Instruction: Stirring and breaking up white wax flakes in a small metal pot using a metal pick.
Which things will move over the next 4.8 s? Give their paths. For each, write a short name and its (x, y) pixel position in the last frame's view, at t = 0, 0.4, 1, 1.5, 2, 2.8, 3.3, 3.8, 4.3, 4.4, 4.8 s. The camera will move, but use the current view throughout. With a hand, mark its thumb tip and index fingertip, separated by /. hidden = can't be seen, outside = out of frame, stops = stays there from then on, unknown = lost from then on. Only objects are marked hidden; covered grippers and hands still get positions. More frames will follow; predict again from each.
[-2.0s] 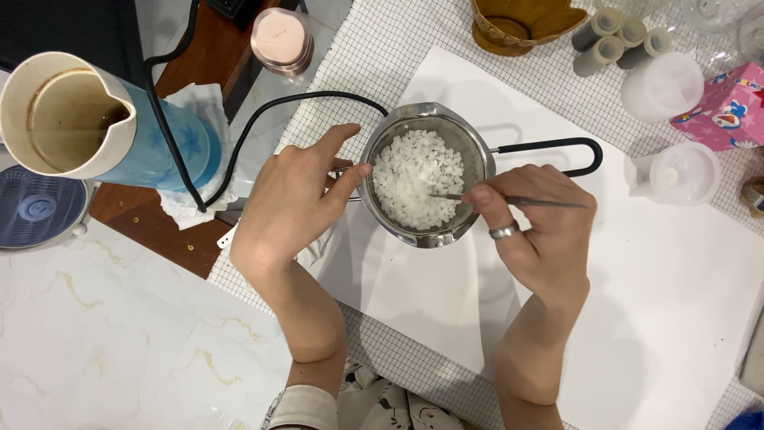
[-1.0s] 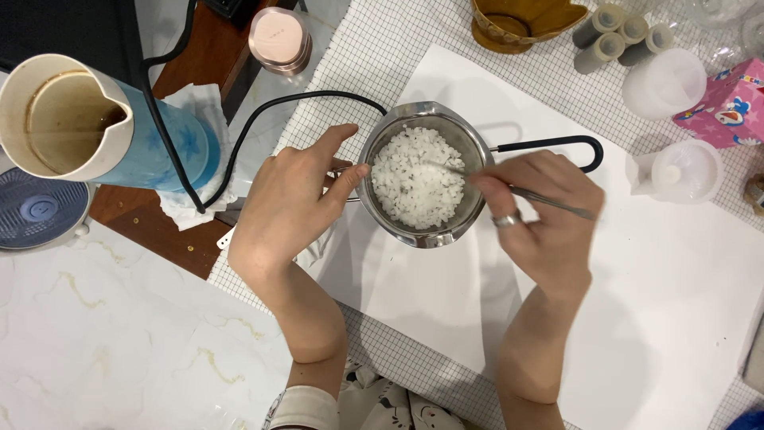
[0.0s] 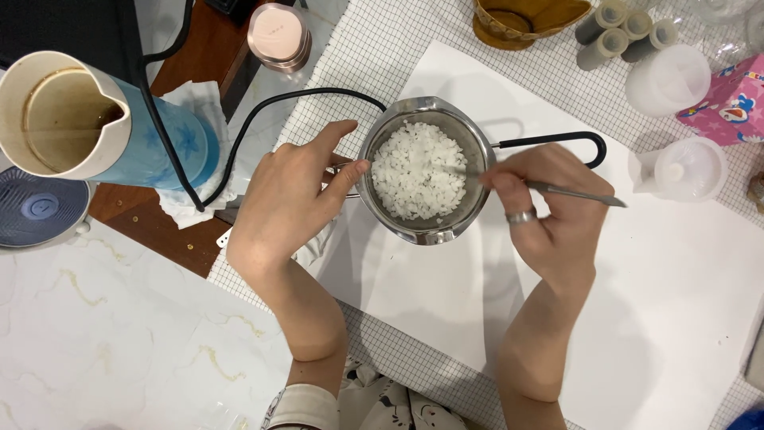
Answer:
thin metal pick: (531, 185) (481, 192) (495, 195) (515, 194) (490, 190) (499, 207) (492, 203) (498, 215) (497, 198) stops
right hand: (503, 166)/(489, 182) (448, 186)/(449, 191) (465, 190)/(461, 196) (483, 184)/(478, 191) (459, 184)/(461, 185) (472, 198)/(477, 211) (458, 195)/(467, 207) (467, 204)/(473, 218) (472, 189)/(477, 203) stops

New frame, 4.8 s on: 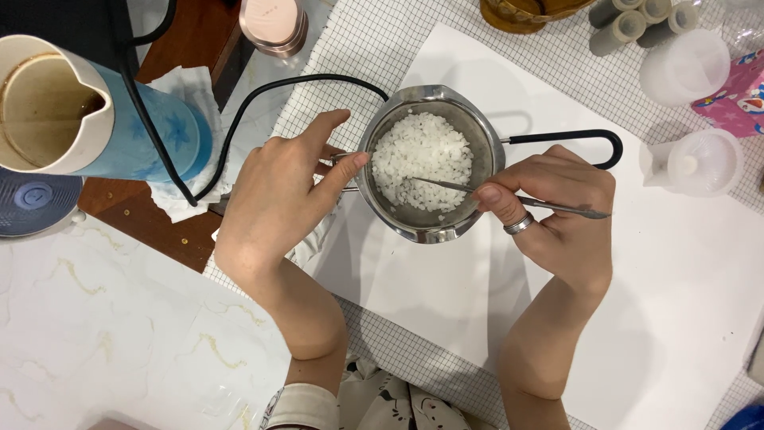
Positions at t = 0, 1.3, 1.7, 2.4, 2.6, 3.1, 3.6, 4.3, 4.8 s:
thin metal pick: (510, 197) (526, 177) (525, 214) (526, 189) (507, 180) (527, 189) (538, 193) (534, 205) (504, 211)
left hand: (367, 155)/(348, 116) (374, 155)/(373, 140) (375, 156)/(374, 120) stops
right hand: (483, 184)/(488, 199) (523, 161)/(497, 176) (511, 192)/(493, 212) (522, 172)/(493, 180) (500, 163)/(482, 176) (520, 169)/(499, 178) (535, 166)/(509, 182) (519, 179)/(525, 206) (496, 189)/(477, 208)

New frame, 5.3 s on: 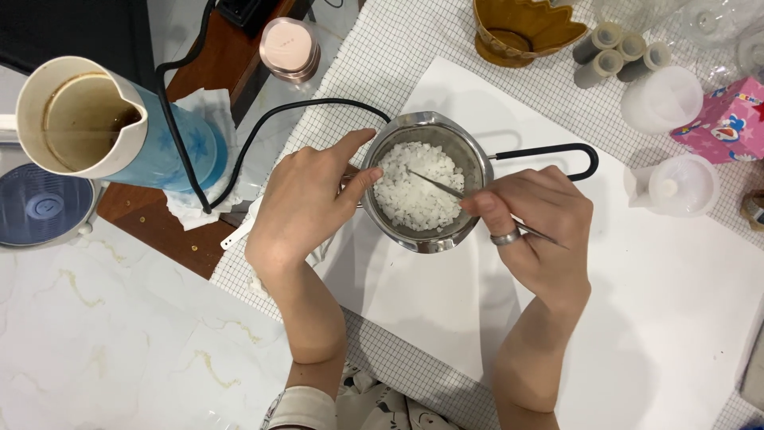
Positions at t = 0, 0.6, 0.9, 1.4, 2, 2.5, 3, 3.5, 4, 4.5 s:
thin metal pick: (483, 207) (457, 215) (479, 214) (508, 191) (515, 190) (553, 197) (555, 199) (547, 194) (502, 196) (513, 191)
left hand: (373, 169)/(373, 135) (377, 169)/(372, 132) (375, 166)/(372, 133) (384, 147)/(382, 122) (475, 166)/(445, 61) (521, 197)/(478, 92) (521, 196)/(482, 89) (439, 134)/(401, 115) (397, 180)/(365, 128) (405, 174)/(380, 99)
right hand: (485, 190)/(467, 211) (438, 202)/(444, 216) (467, 200)/(465, 218) (505, 176)/(491, 192) (514, 168)/(499, 184) (547, 165)/(525, 188) (543, 169)/(523, 193) (531, 184)/(525, 195) (491, 187)/(489, 192) (504, 179)/(496, 188)

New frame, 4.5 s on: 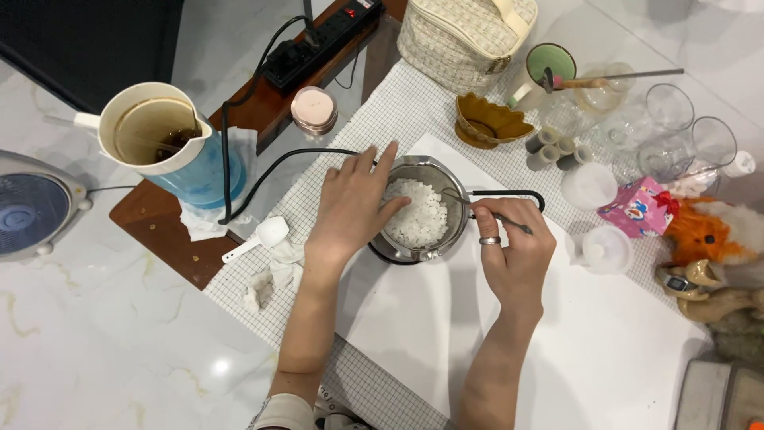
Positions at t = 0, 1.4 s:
thin metal pick: (487, 213) (540, 231)
left hand: (405, 202)/(393, 145) (423, 186)/(431, 184)
right hand: (481, 203)/(475, 210) (542, 221)/(521, 227)

